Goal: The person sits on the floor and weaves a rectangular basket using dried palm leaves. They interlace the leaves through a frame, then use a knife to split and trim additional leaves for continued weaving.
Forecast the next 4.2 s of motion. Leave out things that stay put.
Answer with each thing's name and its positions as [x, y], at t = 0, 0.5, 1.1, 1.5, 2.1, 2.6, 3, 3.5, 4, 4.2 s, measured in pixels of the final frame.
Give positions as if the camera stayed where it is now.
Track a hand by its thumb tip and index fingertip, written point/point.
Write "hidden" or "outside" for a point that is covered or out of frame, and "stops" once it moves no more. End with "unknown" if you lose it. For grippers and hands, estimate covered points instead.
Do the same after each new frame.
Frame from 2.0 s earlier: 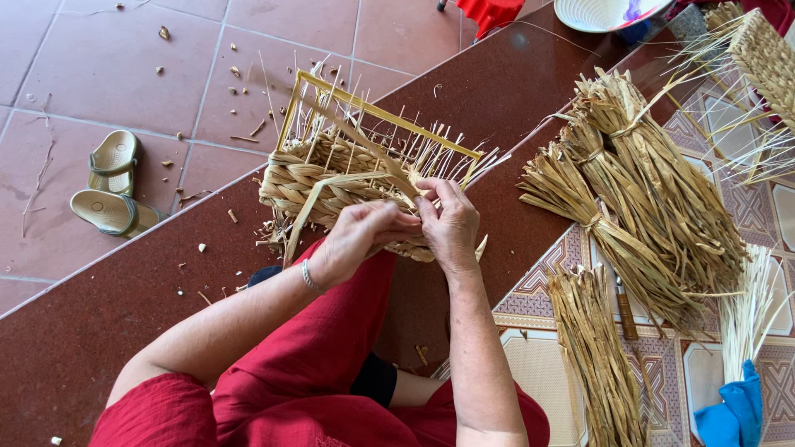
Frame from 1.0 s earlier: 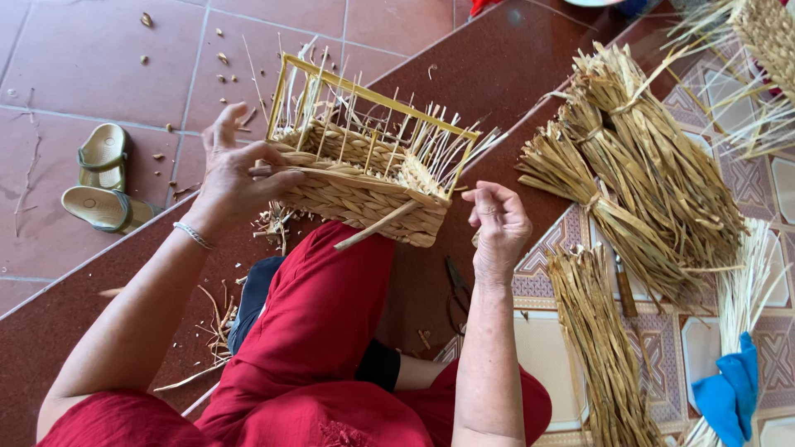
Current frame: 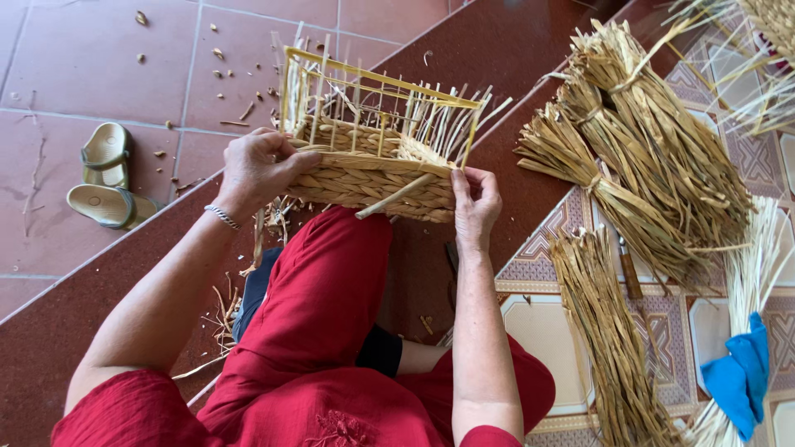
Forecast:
left hand: [315, 157]/[294, 158] [322, 163]/[301, 166] [316, 174]/[300, 172] [311, 174]/[299, 170] [313, 177]/[301, 171] [403, 161]/[395, 164] [403, 159]/[391, 161] [403, 199]/[406, 191] [360, 184]/[362, 175] [363, 182]/[353, 179]
right hand: [455, 173]/[463, 172] [444, 183]/[467, 173] [425, 157]/[430, 162] [423, 166]/[420, 161] [409, 176]/[409, 165] [421, 171]/[420, 158] [425, 170]/[423, 165] [410, 161]/[412, 154] [405, 158]/[409, 164] [405, 156]/[412, 164]

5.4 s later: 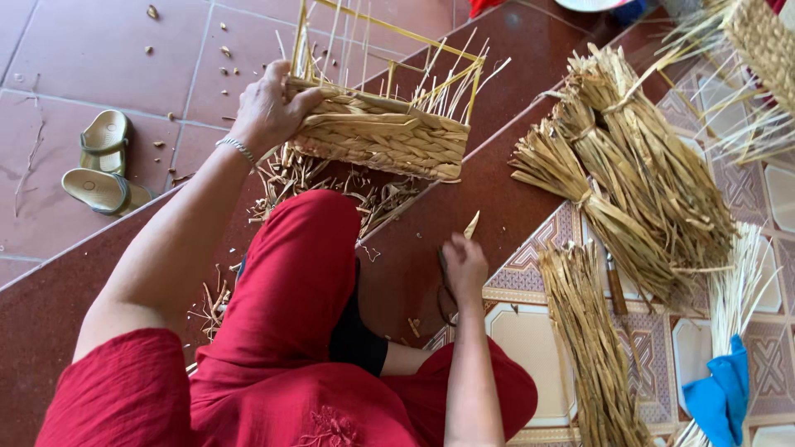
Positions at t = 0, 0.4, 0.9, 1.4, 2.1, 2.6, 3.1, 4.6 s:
rectangular woven basket with yellow frame: [379, 109] [373, 100] [363, 101] [366, 97] [354, 103] [342, 96] [341, 123] [357, 156]
black metal scissors: [445, 286] [437, 288] [448, 268] [662, 380] [474, 385] [489, 397] stops
left hand: [318, 95]/[288, 77] [316, 83]/[279, 69] [314, 88]/[277, 68] [312, 86]/[272, 69] [308, 90]/[268, 74] [284, 86]/[246, 73] [287, 129]/[257, 116] [293, 162]/[256, 154]
right hand: [445, 247]/[455, 238] [431, 292]/[452, 282] [450, 266]/[466, 265] [636, 370]/[666, 377] [471, 384]/[480, 387] [463, 307]/[474, 296] [452, 245]/[460, 232] [453, 206]/[448, 191]

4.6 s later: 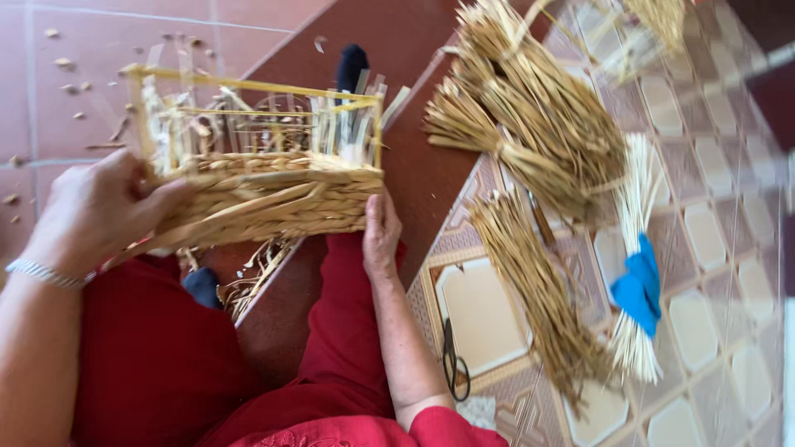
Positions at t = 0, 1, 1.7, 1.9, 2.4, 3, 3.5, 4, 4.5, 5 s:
rectangular woven basket with yellow frame: [261, 168] [232, 166] [265, 169] [265, 169] [265, 169] [265, 169] [273, 183] [261, 174] [272, 172] [275, 177]
long dried palm leaf strip: hidden [498, 300] [411, 283] [381, 282] [357, 280] [225, 296] [145, 278] [177, 197] [167, 196] [188, 192]
left hand: [186, 190]/[141, 190] [134, 183]/[143, 195] [378, 288]/[376, 260] [356, 263]/[365, 247] [324, 258]/[335, 250] outside/[14, 247] outside [311, 194]/[302, 187] [295, 218]/[298, 200] [250, 234]/[249, 206]
right hand: [376, 197]/[372, 181] [485, 268]/[490, 267] [423, 289]/[423, 287] [396, 298]/[397, 296] [382, 308]/[382, 306] [371, 300]/[363, 292] [331, 176]/[332, 162] [320, 209]/[323, 207] [328, 176]/[331, 167] [317, 172]/[307, 170]

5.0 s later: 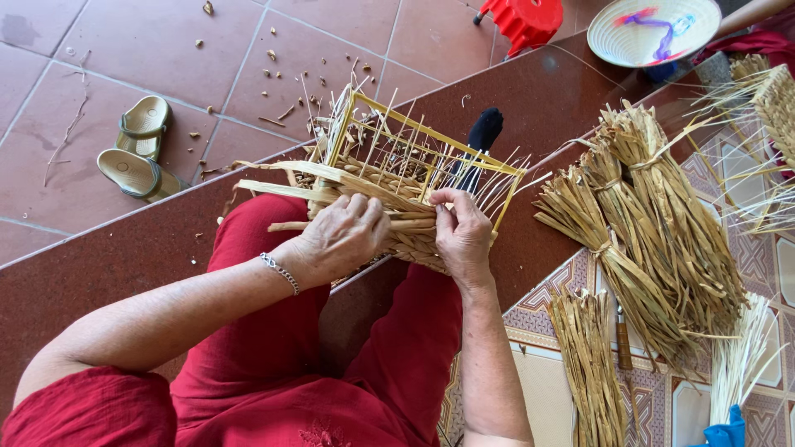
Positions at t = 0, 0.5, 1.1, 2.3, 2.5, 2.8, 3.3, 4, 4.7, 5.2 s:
long dried palm leaf strip: [335, 181] [304, 189] [321, 185] [430, 197] [417, 192] [352, 208] [289, 209] [318, 211] [333, 167] [319, 157]
left hand: [368, 232]/[378, 209] [382, 146]/[401, 126] [412, 199]/[414, 195] [389, 189]/[397, 170] [394, 200]/[383, 196] [353, 181]/[346, 191] [326, 166]/[344, 196] [233, 106]/[214, 83] [349, 241]/[355, 226] [351, 236]/[350, 221]
right hand: [438, 201]/[432, 196] [429, 203]/[429, 194] [414, 203]/[422, 204] [446, 191]/[460, 188] [436, 197]/[471, 181] [444, 197]/[487, 184] [407, 191]/[425, 194] [412, 185]/[435, 178] [396, 220]/[400, 205] [435, 186]/[435, 181]

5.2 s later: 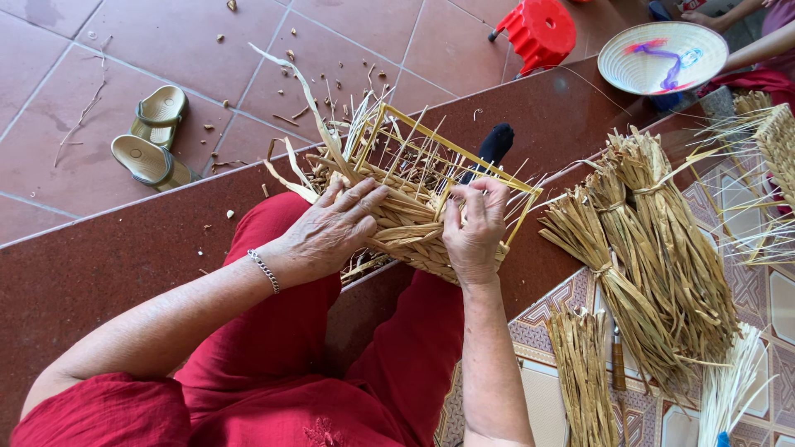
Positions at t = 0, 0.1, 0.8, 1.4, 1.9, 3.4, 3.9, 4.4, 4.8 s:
rectangular woven basket with yellow frame: [429, 199] [427, 198] [428, 203] [428, 207] [428, 204] [435, 212] [428, 213] [433, 218] [435, 218]
long dried palm leaf strip: [342, 161] [342, 160] [383, 111] [399, 127] [392, 178] [381, 177] [416, 128] [399, 142] [390, 155]
left hand: [365, 241]/[365, 226] [365, 241]/[364, 226] [400, 232]/[421, 211] [416, 188]/[412, 193] [397, 207]/[413, 166] [354, 188]/[375, 164] [399, 187]/[401, 170] [400, 168]/[399, 176] [401, 198]/[405, 222]
right hand: [451, 199]/[452, 194] [450, 199]/[444, 188] [435, 210]/[434, 208] [438, 207]/[433, 200] [423, 210]/[419, 206] [413, 210]/[413, 205] [425, 209]/[421, 208] [423, 204]/[421, 199] [420, 200]/[422, 199]

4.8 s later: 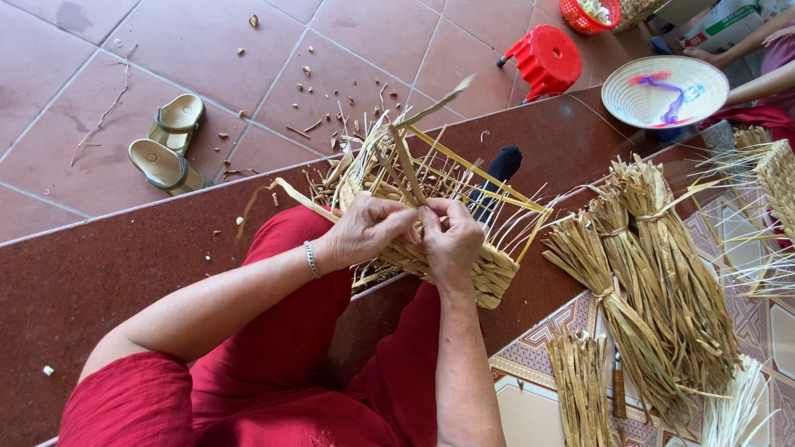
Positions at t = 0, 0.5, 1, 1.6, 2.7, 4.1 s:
long dried palm leaf strip: [400, 161] [385, 186] [360, 194] [373, 174] [388, 184] [359, 185]
left hand: [410, 202]/[412, 226] [369, 202]/[375, 194] [316, 165]/[324, 152] [375, 180]/[380, 174] [394, 205]/[403, 170] [329, 152]/[335, 141]
right hand: [426, 206]/[427, 205] [418, 201]/[421, 207] [423, 198]/[444, 183] [410, 215]/[406, 206] [409, 203]/[405, 197] [389, 195]/[392, 195]

